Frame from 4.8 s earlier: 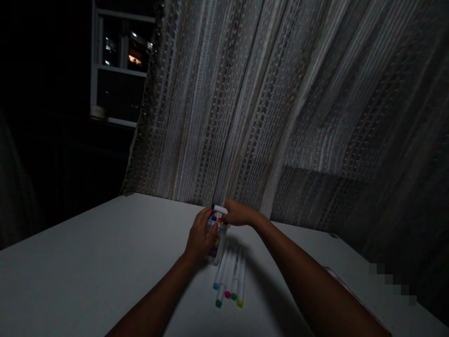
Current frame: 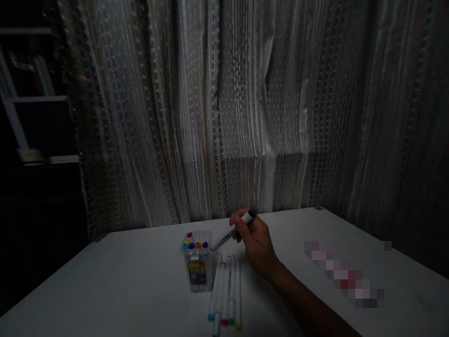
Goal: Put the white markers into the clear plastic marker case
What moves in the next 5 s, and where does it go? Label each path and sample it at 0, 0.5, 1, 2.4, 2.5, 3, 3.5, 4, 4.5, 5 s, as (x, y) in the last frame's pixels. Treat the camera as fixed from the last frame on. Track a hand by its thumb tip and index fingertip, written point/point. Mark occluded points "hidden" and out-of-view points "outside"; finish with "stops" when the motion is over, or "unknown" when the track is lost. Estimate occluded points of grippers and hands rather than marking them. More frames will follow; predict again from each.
white marker with black cap: (233, 230) (211, 221) (205, 230) (200, 232) (200, 233) (201, 235) (200, 239) (200, 243) stops
right hand: (236, 217)/(233, 225) (208, 209)/(211, 217) (198, 223)/(200, 229) (193, 223)/(195, 233) (194, 226)/(195, 232) (195, 228)/(195, 228) (193, 242)/(196, 243) (220, 226)/(216, 222) (236, 256)/(236, 250) (238, 270)/(239, 263)

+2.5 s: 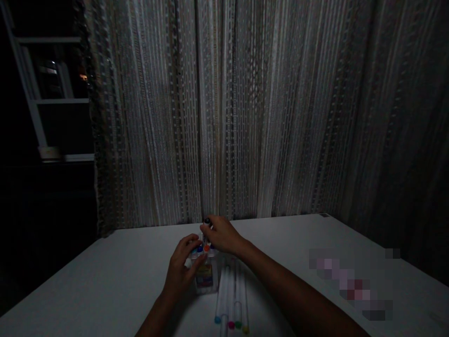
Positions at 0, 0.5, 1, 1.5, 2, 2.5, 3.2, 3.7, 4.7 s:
white marker with black cap: (206, 233) (207, 235) (207, 241) (208, 246) stops
left hand: (203, 253)/(202, 243) (205, 251)/(204, 239) (205, 252)/(204, 239) (206, 252)/(206, 237) (206, 254)/(207, 244) (208, 258)/(207, 247) (215, 260)/(212, 248) (213, 260)/(212, 248) (211, 263)/(212, 248)
right hand: (201, 225)/(203, 232) (202, 228)/(203, 228) (200, 241)/(202, 243) (226, 227)/(222, 223) (241, 258)/(240, 252) (242, 272)/(243, 265) stops

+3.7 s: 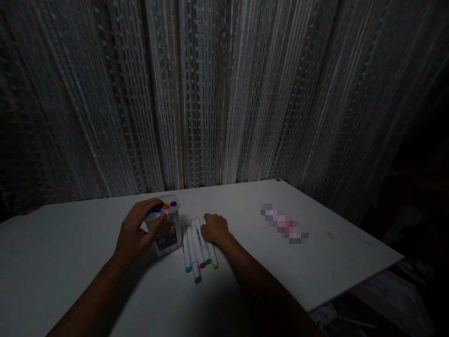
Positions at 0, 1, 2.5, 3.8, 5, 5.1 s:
white marker with yellow cap: (211, 247) (211, 247) (218, 247) (164, 197) (165, 204) (166, 203)
left hand: (163, 215)/(163, 204) (161, 218)/(163, 204) (160, 217)/(161, 203) (162, 213)/(159, 198) (158, 214)/(155, 201) (156, 213)/(154, 201)
right hand: (205, 225)/(205, 222) (204, 225)/(206, 222) (207, 226)/(207, 222) (164, 189)/(161, 189) (170, 200)/(162, 198) (171, 200)/(162, 199)

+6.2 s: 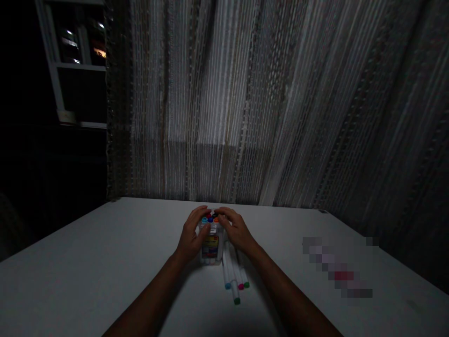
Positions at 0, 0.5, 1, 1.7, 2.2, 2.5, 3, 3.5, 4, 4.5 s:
right hand: (218, 216)/(213, 213) (239, 237)/(237, 233) (238, 246)/(238, 243) stops

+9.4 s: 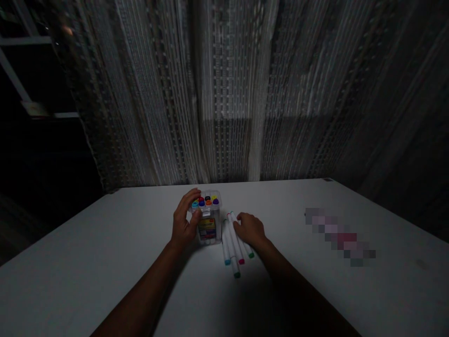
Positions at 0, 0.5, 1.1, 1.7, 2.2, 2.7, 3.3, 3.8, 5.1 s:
white marker with green cap: (243, 238) (243, 238) (243, 238) (243, 238) (245, 237) (246, 236) (245, 236) (247, 215) (199, 197)
right hand: (235, 221)/(237, 220) (236, 221)/(237, 221) (235, 221)/(237, 221) (236, 221)/(237, 220) (236, 222)/(237, 220) (239, 225)/(236, 221) (237, 220)/(237, 210) (246, 196)/(252, 183) (197, 194)/(195, 198)

